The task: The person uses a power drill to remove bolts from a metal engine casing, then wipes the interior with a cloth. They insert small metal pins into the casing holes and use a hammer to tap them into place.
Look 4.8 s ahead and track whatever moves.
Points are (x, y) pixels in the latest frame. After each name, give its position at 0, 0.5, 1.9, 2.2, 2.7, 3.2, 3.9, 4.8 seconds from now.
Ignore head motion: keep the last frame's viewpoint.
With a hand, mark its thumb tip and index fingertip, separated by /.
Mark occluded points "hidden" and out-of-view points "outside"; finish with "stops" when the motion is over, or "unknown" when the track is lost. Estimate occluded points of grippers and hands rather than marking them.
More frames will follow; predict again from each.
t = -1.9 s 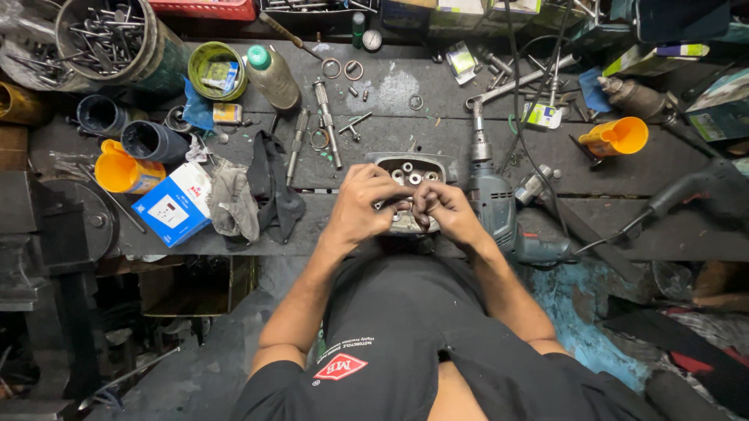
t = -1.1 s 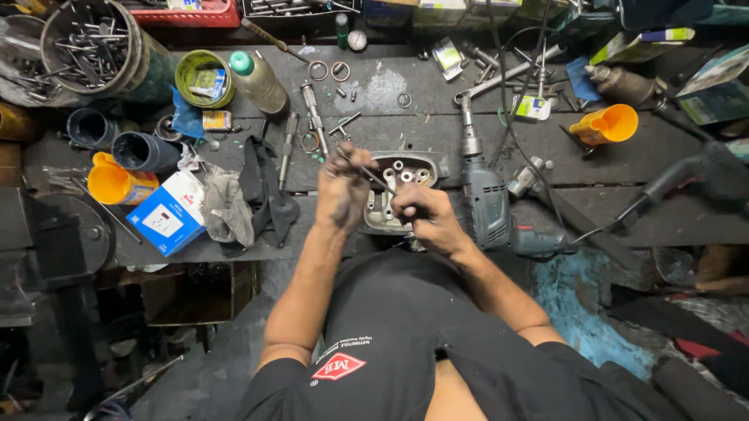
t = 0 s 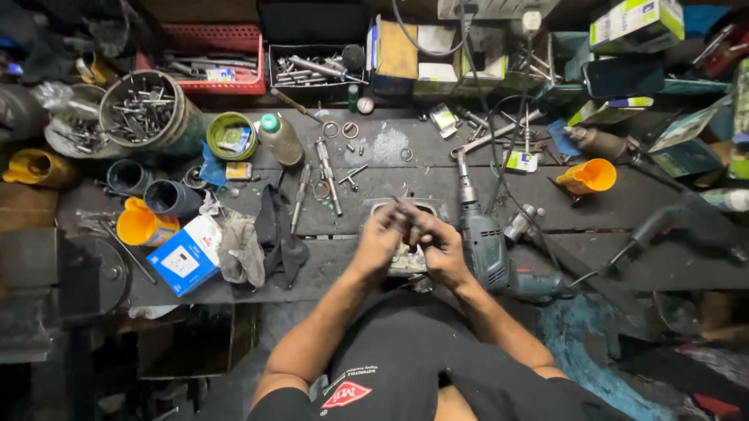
thin steel valve stem: (403, 209) (403, 199) (427, 132) stops
small metal guide pin: hidden hidden (387, 229) (418, 218) (420, 219) (419, 221) (423, 234) (423, 234)
left hand: (398, 209)/(406, 206) (403, 201)/(413, 203) (387, 237)/(384, 224) (414, 221)/(413, 211) (420, 217)/(417, 208) (420, 219)/(416, 210) (382, 214)/(381, 194) (394, 225)/(380, 195)
right hand: (427, 234)/(416, 239) (427, 231)/(420, 234) (448, 159)/(450, 150) (453, 205)/(455, 195) (463, 218)/(460, 211) (461, 216)/(457, 211) (455, 211)/(449, 198) (448, 218)/(451, 199)

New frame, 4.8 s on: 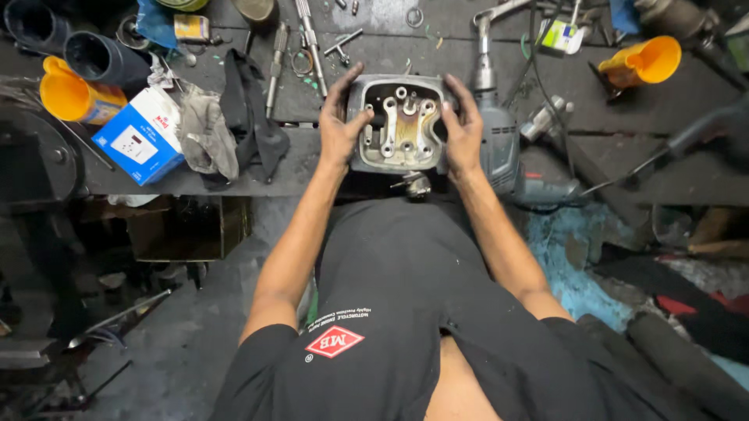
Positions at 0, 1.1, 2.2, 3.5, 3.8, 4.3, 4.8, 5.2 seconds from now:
metal engine casing: (400, 125) (392, 155) (424, 159) stops
long stepped steel punch: (311, 42) (309, 40) (291, 29) (341, 174) (338, 190) (347, 195) (348, 183) (333, 150)
hammer with long dark handle: (589, 167) (589, 167) (602, 141) outside outside outside outside outside
left hand: (372, 115)/(355, 73) (312, 40)/(302, 35) (264, 20)/outside (305, 170)/(294, 144) (303, 184)/(294, 162) (313, 192)/(300, 169) (303, 177)/(312, 159) (304, 128)/(308, 150)
right hand: (441, 107)/(447, 80) (432, 140)/(436, 111) (584, 122)/(591, 106) outside outside outside outside (734, 186)/(743, 190)

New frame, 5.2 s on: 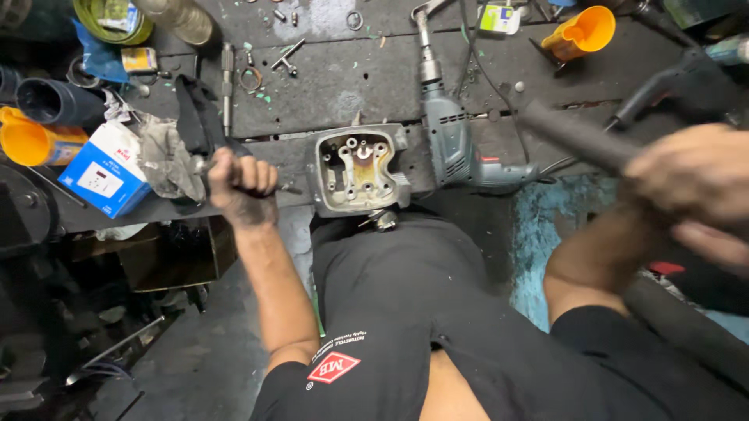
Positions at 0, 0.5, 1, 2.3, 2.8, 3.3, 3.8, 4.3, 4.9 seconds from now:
long stepped steel punch: (246, 178) (251, 214) (236, 229) (356, 110) (355, 108) (363, 112) (358, 108) (364, 111) (365, 113)
hammer with long dark handle: (655, 170) (478, 25) (468, 32) (472, 194) (470, 192) (485, 181) (467, 150) (453, 150) (464, 158)
left hand: (220, 157)/(231, 177) (232, 193)/(238, 211) (212, 209)/(220, 224) (382, 79)/(365, 103) (379, 78)/(366, 102) (392, 106)/(365, 123) (380, 115)/(365, 132) (386, 124)/(366, 137) (388, 127)/(368, 139)
right hand: (637, 168)/(647, 171) (417, 45)/(433, 44) (425, 63)/(437, 63) (451, 192)/(458, 182) (446, 199)/(457, 184) (458, 194)/(466, 181) (445, 174)/(445, 156) (426, 138)/(410, 124) (420, 94)/(395, 118)

